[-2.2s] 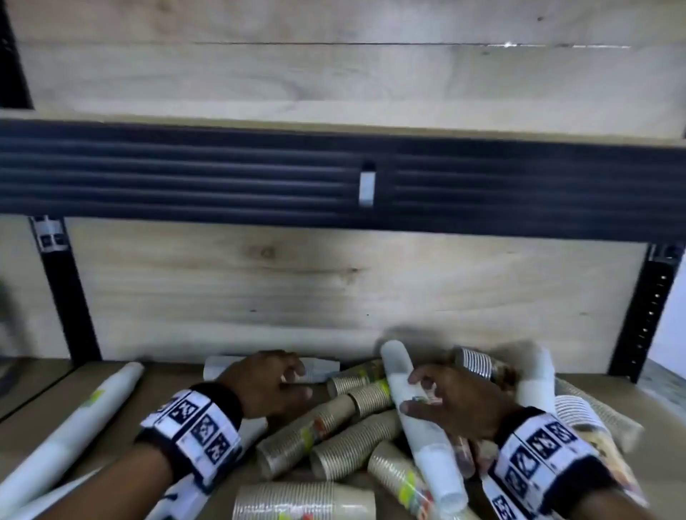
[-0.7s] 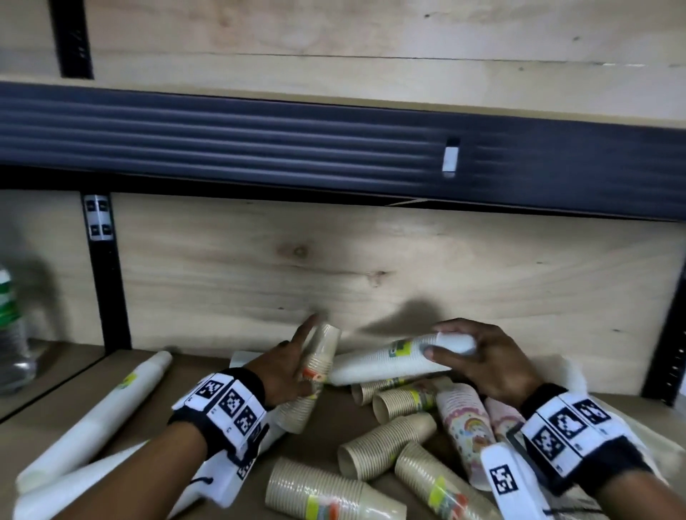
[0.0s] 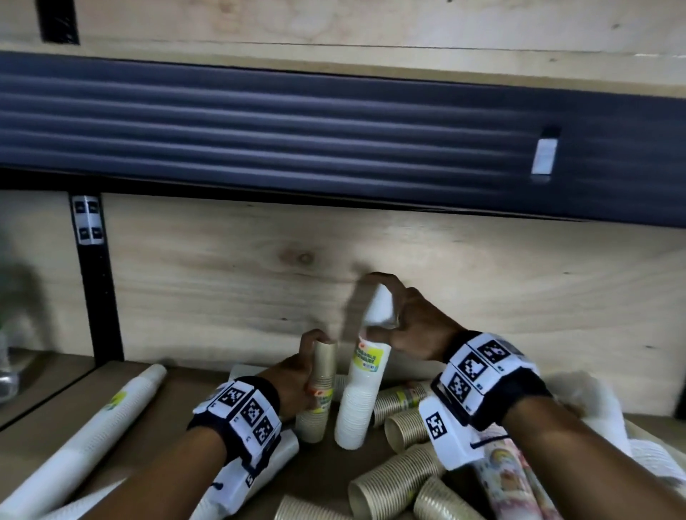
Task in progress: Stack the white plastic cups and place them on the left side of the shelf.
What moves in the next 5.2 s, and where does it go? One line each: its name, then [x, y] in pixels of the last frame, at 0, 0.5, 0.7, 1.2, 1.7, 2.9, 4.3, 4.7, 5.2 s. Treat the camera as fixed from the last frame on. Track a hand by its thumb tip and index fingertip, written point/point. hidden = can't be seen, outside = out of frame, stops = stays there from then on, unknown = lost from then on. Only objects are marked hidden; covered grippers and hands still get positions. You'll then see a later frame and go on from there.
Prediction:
white plastic cup stack: [364, 368] [357, 365] [355, 365] [342, 360] [224, 305] [164, 332] stops
brown paper cup stack: [317, 391] [311, 392] [311, 391] [298, 374] [179, 350] [143, 390] [134, 391] stops
white plastic cup stack: [86, 442] [86, 442] [86, 442] [86, 442] [86, 442] [86, 442] [86, 442] [69, 459] [44, 432]
brown paper cup stack: hidden [268, 412] [268, 412] [268, 412] [268, 412] [268, 412] [268, 412] [243, 414] [238, 404]
left hand: [321, 398]/[330, 336] [318, 386]/[317, 328] [317, 389]/[317, 332] [305, 367]/[304, 315] [184, 347]/[184, 290] [150, 388]/[149, 338] [109, 408]/[101, 381] [114, 428]/[92, 406] [73, 416]/[41, 384]
right hand: [365, 335]/[363, 275] [353, 328]/[361, 270] [351, 337]/[376, 274] [340, 329]/[357, 289] [241, 283]/[267, 244] [179, 319]/[203, 287] [204, 362]/[235, 340] [277, 405]/[276, 390] [279, 397]/[271, 379]

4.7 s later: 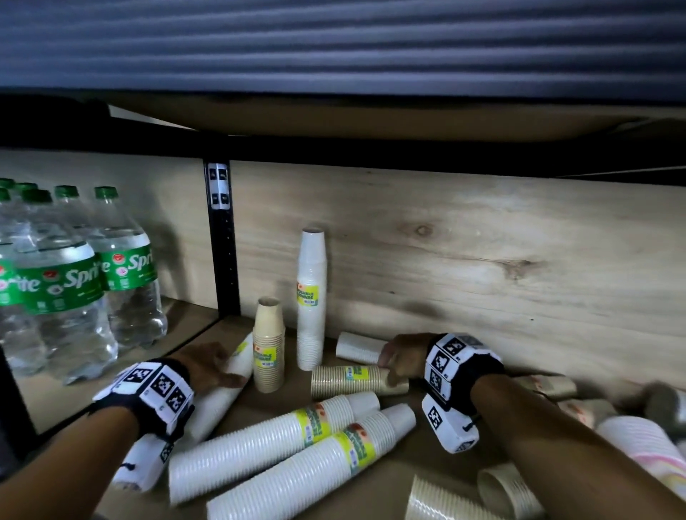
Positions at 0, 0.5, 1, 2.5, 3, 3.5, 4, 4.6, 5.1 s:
white plastic cup stack: [220, 395] [201, 369] [190, 319] [200, 317] [201, 316] [203, 315] [198, 306] stops
brown paper cup stack: [359, 381] [356, 370] [345, 350] [316, 350] [315, 350] [315, 350] [322, 358] stops
white plastic cup stack: [273, 443] [273, 443] [273, 443] [273, 443] [273, 443] [273, 443] [273, 443] [290, 423] [247, 378]
white plastic cup stack: [313, 467] [313, 467] [313, 467] [313, 467] [313, 467] [313, 467] [313, 467] [313, 471] [335, 406]
left hand: [246, 374]/[226, 352] [216, 359]/[189, 327] [207, 340]/[181, 314] [222, 359]/[190, 324] [221, 361]/[194, 325] [221, 363]/[173, 317] [301, 423]/[286, 410] [286, 437]/[300, 389] [257, 393]/[255, 345]
right hand: [390, 378]/[385, 362] [392, 369]/[380, 351] [358, 332]/[353, 318] [313, 331]/[314, 302] [313, 331]/[313, 304] [314, 334]/[329, 297] [394, 431]/[387, 405] [408, 431]/[386, 407] [415, 350]/[393, 324]

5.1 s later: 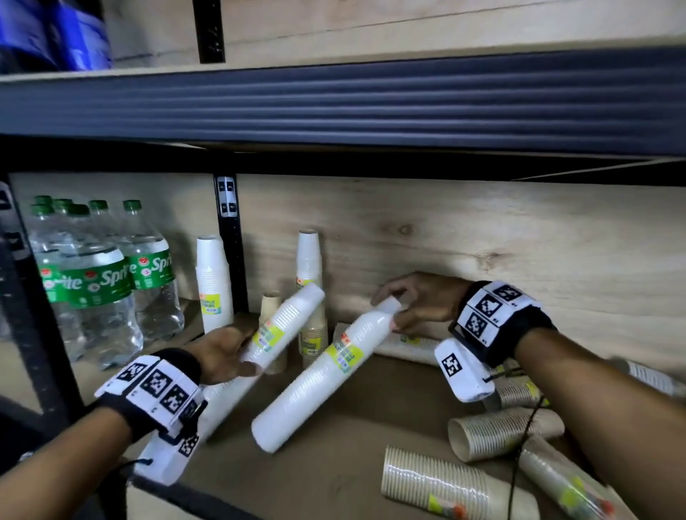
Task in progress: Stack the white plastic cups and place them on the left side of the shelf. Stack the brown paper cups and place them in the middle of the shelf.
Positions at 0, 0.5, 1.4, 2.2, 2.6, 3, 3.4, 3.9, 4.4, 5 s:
white plastic cup stack: [255, 356] [236, 328] [236, 325] [244, 324] [244, 324] [244, 323] [241, 318] stops
white plastic cup stack: [327, 373] [299, 335] [295, 328] [296, 328] [295, 329] [295, 328] [292, 318] stops
brown paper cup stack: [459, 490] [459, 490] [459, 490] [459, 490] [459, 490] [459, 490] [459, 490] [459, 490] [431, 477] [360, 377]
brown paper cup stack: [504, 432] [504, 432] [504, 432] [504, 432] [504, 432] [504, 432] [504, 432] [504, 432] [541, 454] [450, 389]
left hand: [263, 366]/[261, 329] [250, 347]/[233, 317] [251, 345]/[234, 318] [257, 353]/[237, 324] [256, 357]/[234, 324] [245, 364]/[215, 328] [292, 387]/[272, 380] outside/[469, 458] [446, 513]/[469, 448] [371, 398]/[364, 355]
right hand: [393, 327]/[375, 307] [304, 281]/[298, 250] [282, 274]/[284, 247] [283, 276]/[285, 246] [283, 276]/[285, 246] [286, 279]/[300, 233] [350, 300]/[365, 259] [510, 412]/[499, 387] [508, 446]/[483, 410] [439, 392]/[429, 360]

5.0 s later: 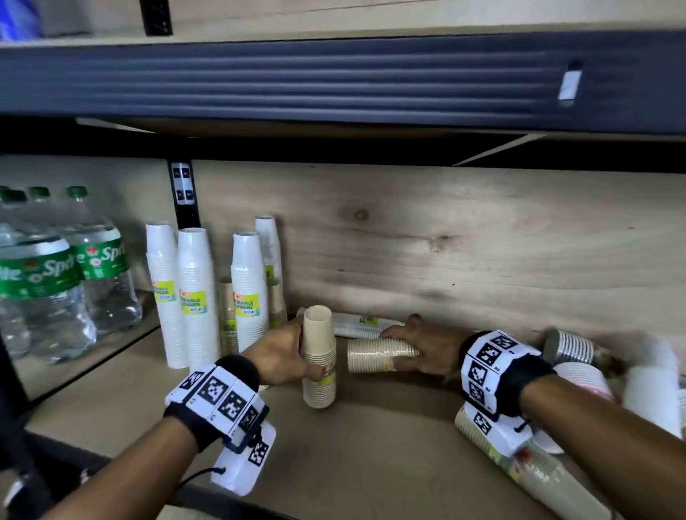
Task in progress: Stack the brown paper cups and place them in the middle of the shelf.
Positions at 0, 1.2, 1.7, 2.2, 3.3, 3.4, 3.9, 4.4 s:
brown paper cup stack: [318, 357] [319, 344] [310, 341] stops
brown paper cup stack: [386, 355] [358, 345] [352, 340] [359, 331] stops
white plastic cup stack: [362, 326] [362, 326] [362, 326] [362, 326] [352, 309] [362, 306] [400, 293] [390, 292]
left hand: [324, 372]/[317, 334] [320, 335]/[316, 287] [313, 325]/[319, 289] stops
right hand: [387, 364]/[380, 336] [350, 344]/[359, 304] [338, 335]/[361, 306] [370, 354]/[384, 322] [395, 317]/[391, 298] [394, 310]/[390, 288] [403, 256]/[411, 225] [392, 255]/[383, 222]

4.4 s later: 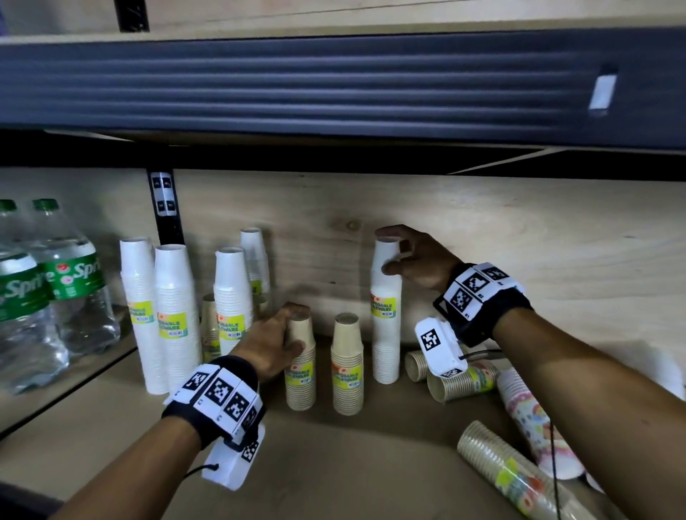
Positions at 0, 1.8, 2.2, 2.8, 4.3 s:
brown paper cup stack: [418, 365] [418, 365] [434, 358] [460, 347] [465, 362]
brown paper cup stack: [463, 383] [463, 383] [463, 383] [466, 375] [499, 362]
left hand: [301, 342]/[306, 308] [446, 348]/[432, 335] unknown
right hand: [386, 269]/[377, 235] [488, 364]/[483, 349] unknown

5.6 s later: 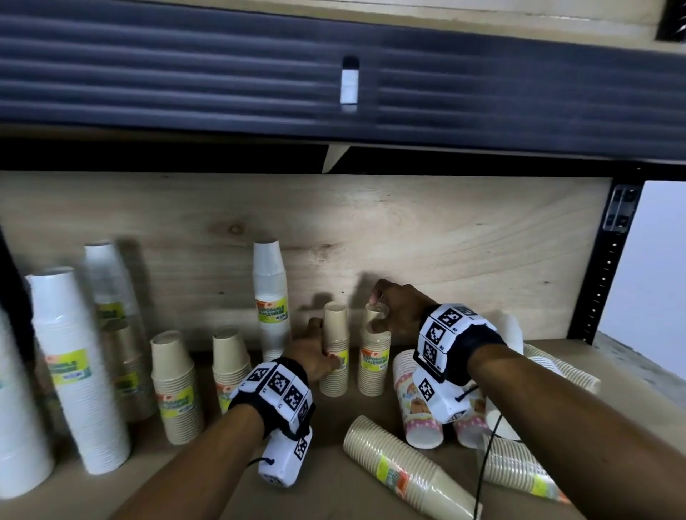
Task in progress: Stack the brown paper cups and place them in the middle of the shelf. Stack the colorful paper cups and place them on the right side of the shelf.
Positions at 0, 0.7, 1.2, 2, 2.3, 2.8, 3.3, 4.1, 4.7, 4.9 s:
brown paper cup stack: [374, 351] [389, 378] stops
brown paper cup stack: [409, 472] [409, 472] [413, 469] [333, 398] [312, 386] stops
colorful printed paper cup stack: [416, 400] [416, 400] [418, 403] [430, 396] [391, 397] [384, 394] [378, 394] [385, 390] stops
left hand: [340, 359]/[322, 323] [380, 424]/[370, 396] [374, 480]/[391, 427] [347, 430]/[337, 375] [331, 408]/[312, 351] [321, 416]/[310, 356] [321, 418]/[308, 357] [313, 425]/[289, 364] [499, 472]/[483, 435] [575, 487]/[560, 434]
right hand: [371, 327]/[375, 305] [401, 384]/[420, 358] [406, 415]/[430, 349] [422, 371]/[431, 326] [397, 376]/[378, 345] [384, 376]/[366, 345] [383, 376]/[363, 349] [405, 372]/[395, 352] [592, 434]/[592, 430] [614, 440]/[631, 450]

